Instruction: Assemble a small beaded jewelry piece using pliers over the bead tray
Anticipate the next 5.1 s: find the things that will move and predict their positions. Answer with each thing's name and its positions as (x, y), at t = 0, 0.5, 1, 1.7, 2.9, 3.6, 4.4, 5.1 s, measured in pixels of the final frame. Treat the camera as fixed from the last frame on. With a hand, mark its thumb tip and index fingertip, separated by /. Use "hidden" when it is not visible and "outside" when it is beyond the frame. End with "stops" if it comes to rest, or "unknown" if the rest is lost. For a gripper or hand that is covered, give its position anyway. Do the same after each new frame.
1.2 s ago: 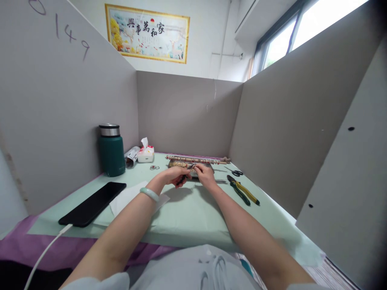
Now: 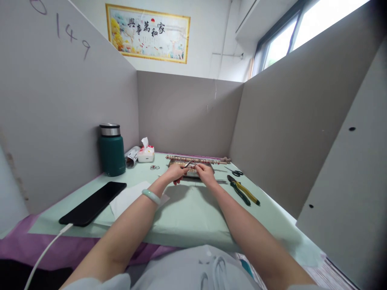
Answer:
left hand: (190, 169)/(186, 175) (193, 172)/(189, 178) (193, 172)/(190, 178) (194, 171)/(190, 179) (193, 170)/(191, 179) (193, 170)/(191, 179) (192, 171)/(190, 181) (191, 178)/(186, 183)

